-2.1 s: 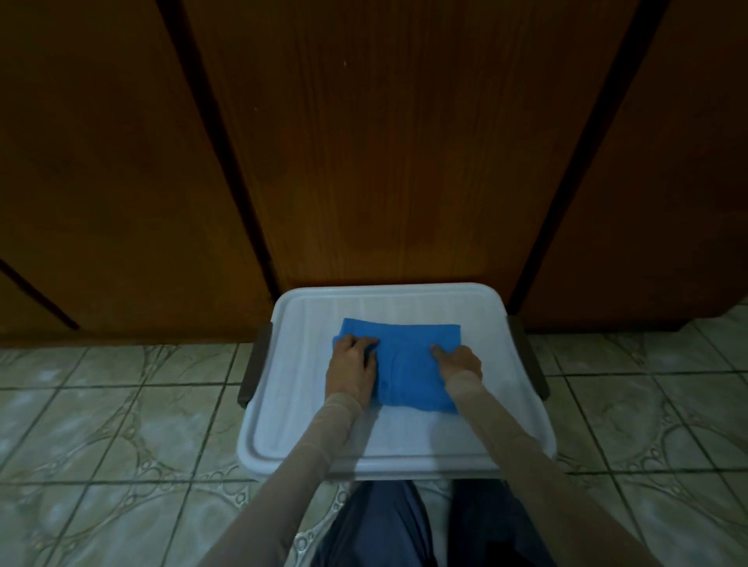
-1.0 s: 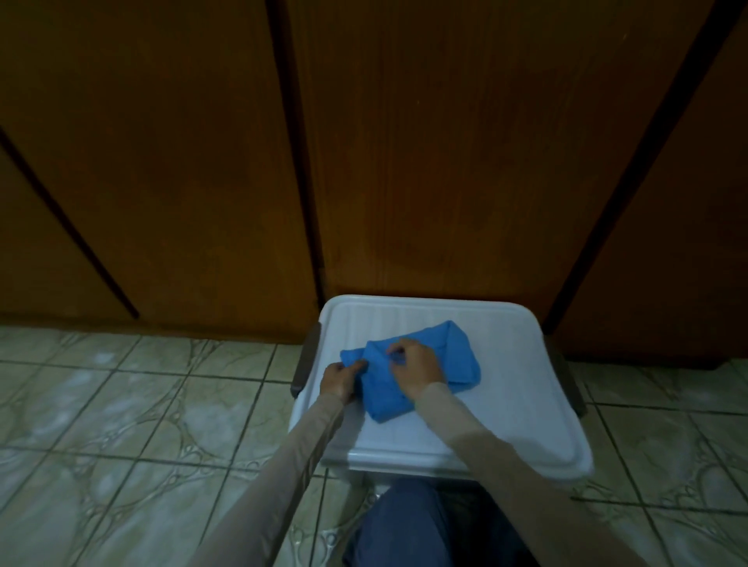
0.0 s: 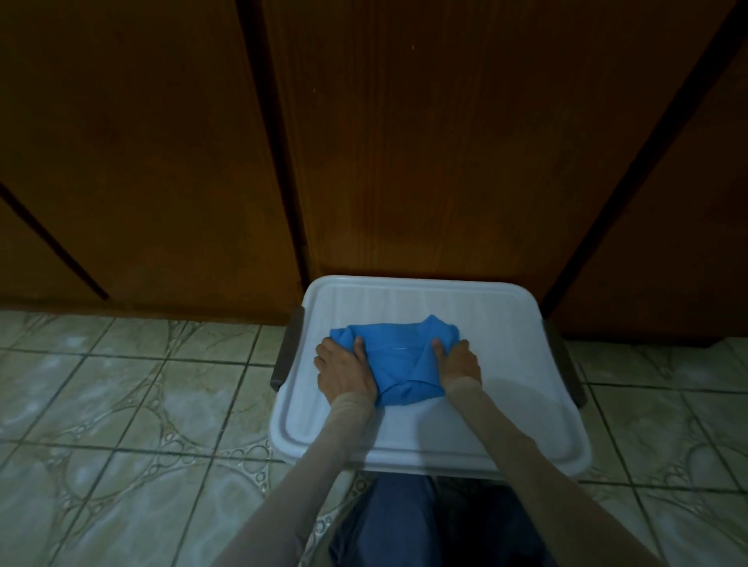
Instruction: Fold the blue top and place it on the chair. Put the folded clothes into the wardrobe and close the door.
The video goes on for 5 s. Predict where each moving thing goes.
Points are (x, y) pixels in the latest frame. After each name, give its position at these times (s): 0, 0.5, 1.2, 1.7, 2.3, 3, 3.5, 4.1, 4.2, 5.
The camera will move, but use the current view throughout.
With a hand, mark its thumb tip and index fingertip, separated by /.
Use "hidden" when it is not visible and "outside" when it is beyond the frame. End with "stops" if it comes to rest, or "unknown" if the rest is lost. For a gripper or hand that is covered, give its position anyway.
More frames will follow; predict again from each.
blue top: (401, 359) (496, 348) outside hidden hidden hidden hidden hidden hidden hidden
left hand: (354, 335)/(332, 341) (438, 325)/(438, 298) outside unknown
right hand: (437, 336)/(453, 348) (550, 333)/(565, 306) outside unknown

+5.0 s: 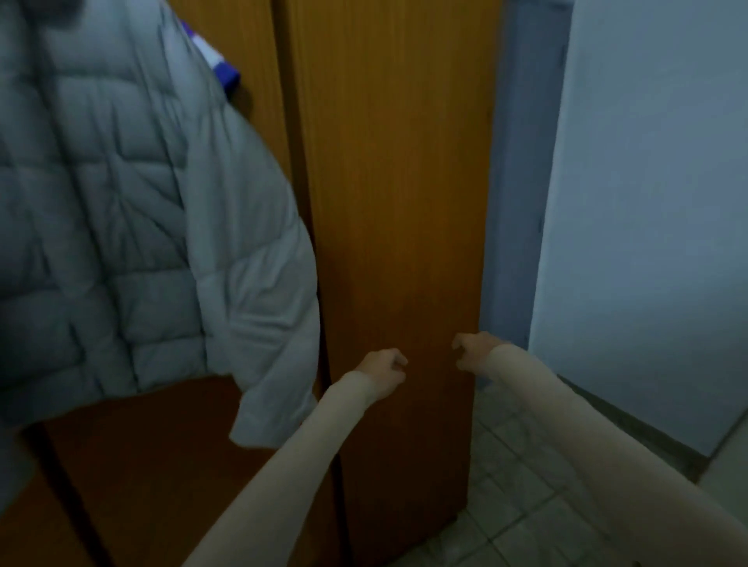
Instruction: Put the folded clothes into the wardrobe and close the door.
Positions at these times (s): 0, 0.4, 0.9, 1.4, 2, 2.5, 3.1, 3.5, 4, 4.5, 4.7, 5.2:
wooden wardrobe door: (397, 257) (397, 257) (397, 257) (397, 257) (398, 141) (408, 154) (470, 138) (543, 144) (565, 181) (564, 431) stops
left hand: (400, 370)/(407, 360) (399, 274)/(409, 263) (308, 180)/(302, 156) (275, 182)/(258, 152) (270, 190)/(253, 158) (290, 202)/(288, 167) (439, 119)/(453, 85) (555, 158)/(592, 100) (633, 226)/(670, 176) (625, 356)/(646, 337) (632, 448)/(649, 437) outside
right hand: (454, 362)/(451, 343) (459, 275)/(452, 260) (364, 230)/(359, 215) (308, 183)/(317, 137) (299, 194)/(319, 136) (322, 194)/(344, 132) (450, 188)/(480, 123) (603, 200)/(609, 158) (693, 256)/(696, 211) (713, 376)/(707, 353) (738, 489)/(741, 478) outside

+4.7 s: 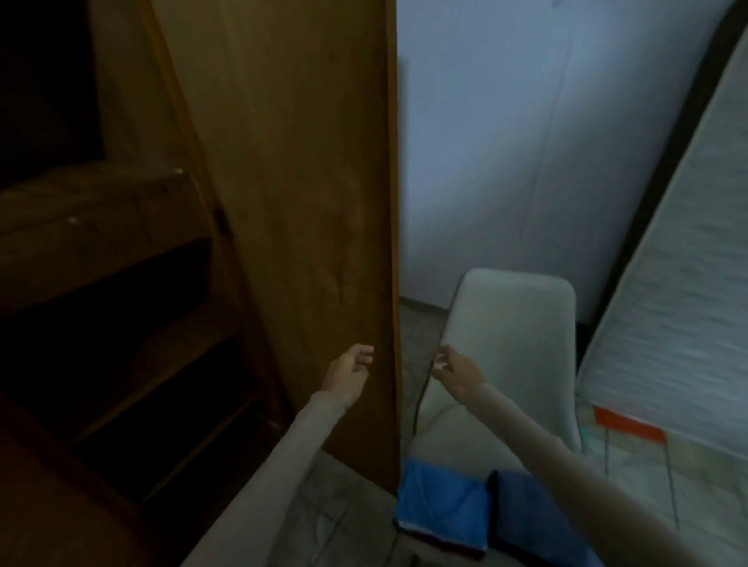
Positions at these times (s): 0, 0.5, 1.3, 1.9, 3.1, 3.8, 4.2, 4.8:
blue top: (444, 505) (444, 505) (435, 472) (429, 476) (286, 349) (103, 204) (26, 143) outside
stack of folded striped and red shirts: (438, 545) (438, 545) (436, 535) (433, 534) (303, 394) (141, 263) (71, 203) (33, 194)
left hand: (361, 367)/(375, 350) (412, 488)/(410, 472) (421, 481)/(417, 469) (423, 480)/(415, 473) (267, 354)/(242, 336) (75, 208)/(23, 183) outside outside
right hand: (433, 367)/(438, 354) (460, 515)/(472, 490) (454, 503)/(464, 483) (447, 494)/(465, 477) (317, 343)/(331, 315) (159, 198)/(170, 175) (77, 137)/(83, 115) (25, 129)/(29, 120)

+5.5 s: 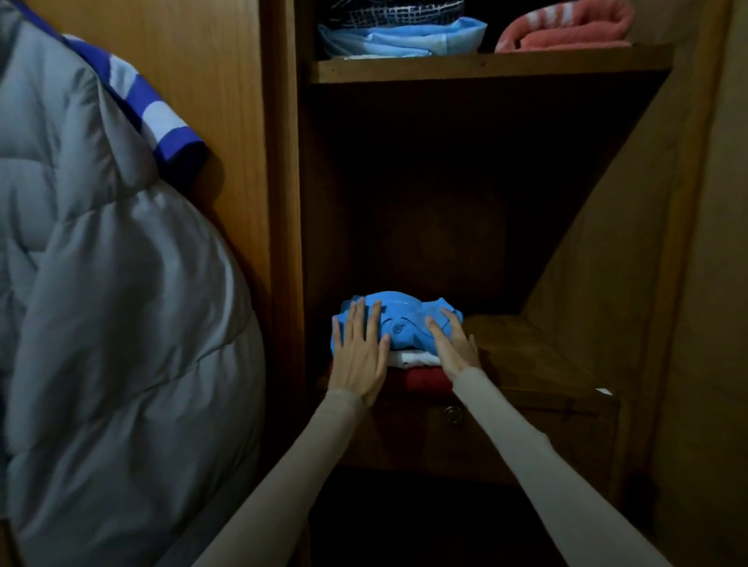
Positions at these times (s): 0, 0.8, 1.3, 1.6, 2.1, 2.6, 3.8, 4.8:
blue top: (399, 321) (379, 315) stops
stack of folded striped and red shirts: (410, 368) (384, 354) (385, 354) (374, 355) stops
left hand: (387, 334)/(375, 296) (381, 347)/(354, 304) (378, 359)/(362, 309) (380, 382)/(380, 332) outside/(505, 551) unknown
right hand: (429, 316)/(442, 305) (391, 364)/(399, 306) (402, 359)/(404, 308) (412, 386)/(412, 336) outside unknown

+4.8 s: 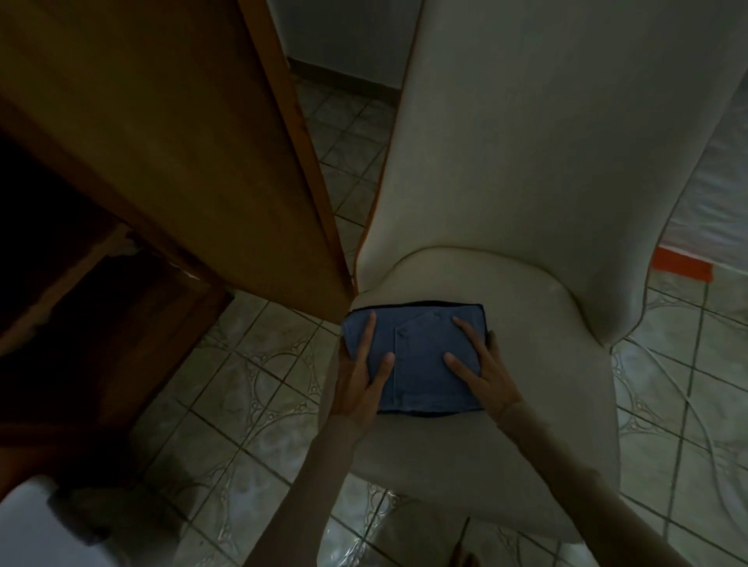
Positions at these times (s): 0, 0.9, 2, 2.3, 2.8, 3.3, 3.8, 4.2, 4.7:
stack of folded jeans and dark trousers: (417, 358) (354, 372) hidden hidden hidden hidden hidden hidden hidden
left hand: (399, 347)/(374, 305) (324, 349)/(297, 309) unknown
right hand: (438, 350)/(449, 315) (381, 353)/(387, 315) unknown

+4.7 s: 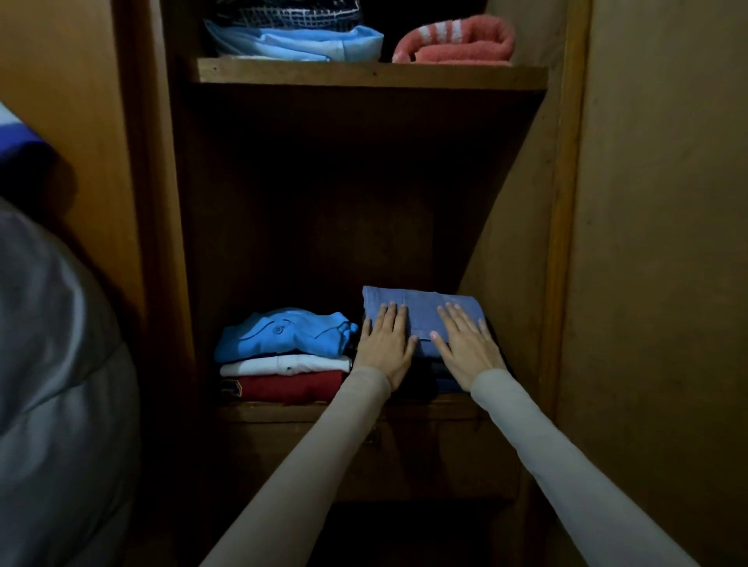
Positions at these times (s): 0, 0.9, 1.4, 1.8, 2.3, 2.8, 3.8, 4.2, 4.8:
wooden wardrobe door: (660, 281) (660, 281) (660, 281) outside outside outside (421, 254) (421, 245) (427, 235)
left hand: (414, 330)/(402, 300) outside/(455, 472) unknown
right hand: (433, 329)/(440, 301) (629, 551)/(656, 435) unknown

